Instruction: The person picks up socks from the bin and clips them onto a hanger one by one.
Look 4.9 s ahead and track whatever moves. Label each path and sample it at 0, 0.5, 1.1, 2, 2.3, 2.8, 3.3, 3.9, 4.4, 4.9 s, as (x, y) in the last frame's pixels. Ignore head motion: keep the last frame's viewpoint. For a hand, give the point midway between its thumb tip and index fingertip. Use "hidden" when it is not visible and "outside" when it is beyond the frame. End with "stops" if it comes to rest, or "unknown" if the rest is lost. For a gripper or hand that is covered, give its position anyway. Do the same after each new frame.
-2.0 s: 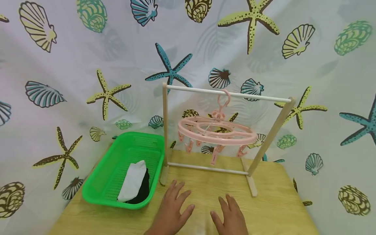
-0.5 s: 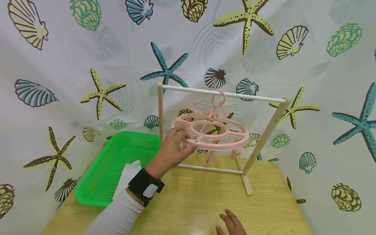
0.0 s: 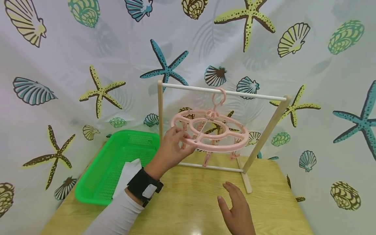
white sock: (129, 174) (129, 174) (129, 174) (129, 174) (129, 174) (129, 174) (129, 178) (130, 178) (133, 167) (144, 164)
left hand: (194, 143) (192, 144) (192, 146) (189, 144) (173, 144) (138, 154) (131, 161) (135, 160) (140, 150) (152, 150)
right hand: (219, 186) (215, 158) (207, 156) (206, 161) (207, 162) (209, 162) stops

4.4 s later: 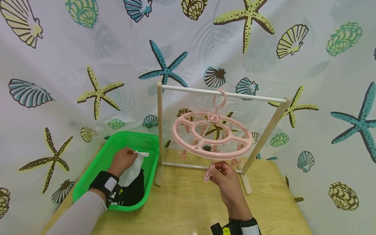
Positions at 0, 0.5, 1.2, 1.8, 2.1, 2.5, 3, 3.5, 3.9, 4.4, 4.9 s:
white sock: (133, 170) (146, 166) (178, 175) (193, 181) (193, 182) (189, 187) (188, 187) (187, 186) (186, 187) (189, 180) (189, 180)
left hand: (139, 152) (152, 151) (182, 170) (196, 175) (199, 171) (200, 172) (200, 173) (200, 171) (198, 170) (191, 165) (200, 154)

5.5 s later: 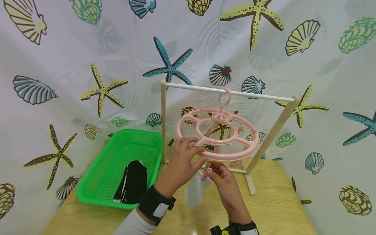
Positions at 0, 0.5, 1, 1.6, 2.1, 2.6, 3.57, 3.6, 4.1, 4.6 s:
left hand: (205, 152) (201, 150) (200, 152) (197, 152) (195, 153) (196, 152) (196, 149) (196, 149) (195, 148) (178, 147)
right hand: (207, 164) (213, 167) (240, 167) (229, 161) (223, 164) (220, 170) (224, 168) stops

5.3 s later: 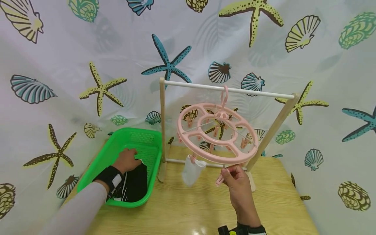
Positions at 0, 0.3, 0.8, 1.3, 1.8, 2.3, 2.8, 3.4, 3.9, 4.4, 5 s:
black sock: (136, 183) (136, 183) (137, 181) (139, 182) (144, 178) (163, 165) (182, 184) (204, 193) (210, 194) stops
left hand: (142, 155) (140, 158) (140, 162) (145, 161) (153, 155) (167, 157) (181, 168) (205, 180) (210, 177) stops
right hand: (222, 167) (222, 167) (222, 167) (222, 167) (221, 167) (221, 167) (220, 167) (219, 168) (217, 168) (218, 168) (214, 169)

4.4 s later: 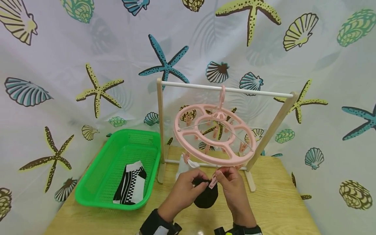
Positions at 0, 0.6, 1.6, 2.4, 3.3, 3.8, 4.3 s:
left hand: (209, 178) (207, 176) (210, 156) (210, 155) (207, 156) (204, 157) (199, 156)
right hand: (216, 169) (213, 170) (212, 169) (210, 166) (228, 171) (243, 160) (229, 162)

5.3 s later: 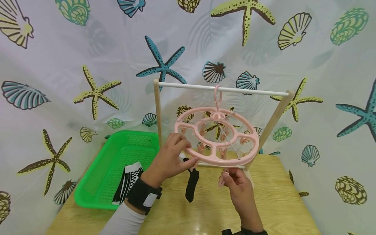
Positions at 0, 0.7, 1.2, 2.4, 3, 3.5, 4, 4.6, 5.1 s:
black and white checkered sock: (129, 182) (129, 182) (129, 182) (129, 182) (136, 180) (136, 182) (136, 182) (140, 176) (151, 163)
left hand: (195, 154) (185, 143) (156, 144) unknown

